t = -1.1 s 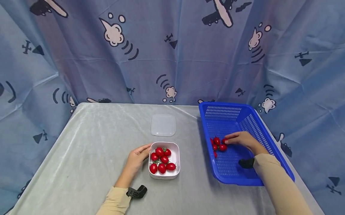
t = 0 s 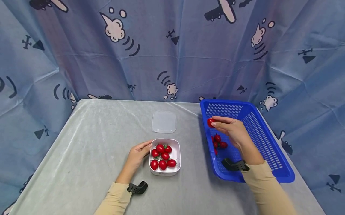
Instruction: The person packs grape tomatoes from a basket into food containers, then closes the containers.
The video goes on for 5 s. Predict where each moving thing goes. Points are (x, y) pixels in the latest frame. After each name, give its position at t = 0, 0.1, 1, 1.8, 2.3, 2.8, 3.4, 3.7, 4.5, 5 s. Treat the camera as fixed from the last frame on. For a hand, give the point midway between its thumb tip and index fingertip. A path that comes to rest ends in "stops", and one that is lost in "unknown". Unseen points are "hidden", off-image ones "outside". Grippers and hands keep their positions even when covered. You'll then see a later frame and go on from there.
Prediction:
red grape tomato: (211, 122) (206, 122) (175, 136) (162, 152) (161, 155) (160, 158) stops
right hand: (217, 120) (212, 120) (183, 134) (167, 149) (165, 153) (171, 147) (222, 116) (228, 119) (224, 132) (222, 136)

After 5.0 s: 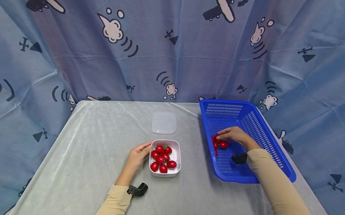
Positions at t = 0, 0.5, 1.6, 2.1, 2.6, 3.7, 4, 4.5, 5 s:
red grape tomato: (218, 139) (218, 139) (209, 121) (194, 127) (182, 131) (168, 147) (167, 148) (167, 151) (174, 156)
right hand: (222, 136) (222, 136) (216, 118) (200, 125) (189, 129) (174, 144) (173, 146) (173, 147) (184, 139)

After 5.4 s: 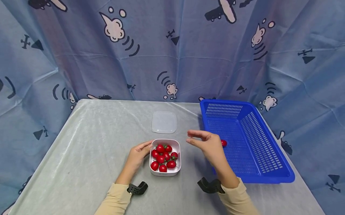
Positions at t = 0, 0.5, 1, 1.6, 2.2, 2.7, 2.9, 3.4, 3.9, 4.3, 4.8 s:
red grape tomato: (224, 143) (224, 143) (224, 143) (224, 143) (224, 143) (223, 143) (222, 143) (224, 134) (221, 126) (209, 128) (189, 136)
right hand: (194, 135) (212, 127) (225, 127) (230, 132) (228, 137) (227, 140) (226, 141) (229, 133) (226, 125) (214, 126) (195, 134)

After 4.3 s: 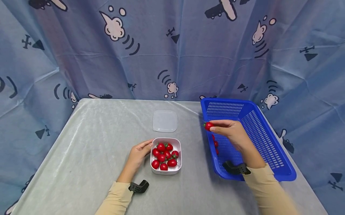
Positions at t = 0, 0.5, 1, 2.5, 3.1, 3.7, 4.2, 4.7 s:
red grape tomato: (209, 127) (189, 134) (172, 146) (158, 152) stops
right hand: (215, 125) (196, 133) (179, 144) (172, 145) (212, 124) (227, 119) (223, 122) (219, 128)

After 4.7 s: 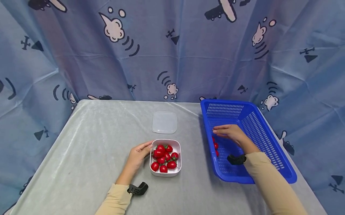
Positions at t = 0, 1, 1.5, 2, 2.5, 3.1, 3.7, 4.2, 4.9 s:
red grape tomato: (213, 139) (213, 132) (217, 120) (199, 125) (188, 127) (177, 136) (170, 147) (168, 149) (170, 151)
right hand: (219, 129) (218, 131) (223, 117) (206, 122) (194, 125) (185, 133) (176, 143) (173, 147) (184, 143)

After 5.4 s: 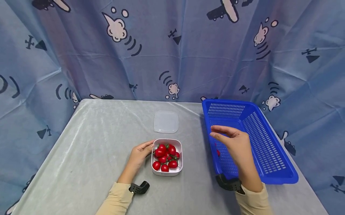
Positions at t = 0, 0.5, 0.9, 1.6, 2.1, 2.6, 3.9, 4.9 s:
red grape tomato: hidden hidden hidden hidden hidden (216, 144) (214, 129) (177, 145)
right hand: (217, 128) (227, 126) (227, 128) (220, 137) (218, 141) (218, 142) (218, 127) (182, 143)

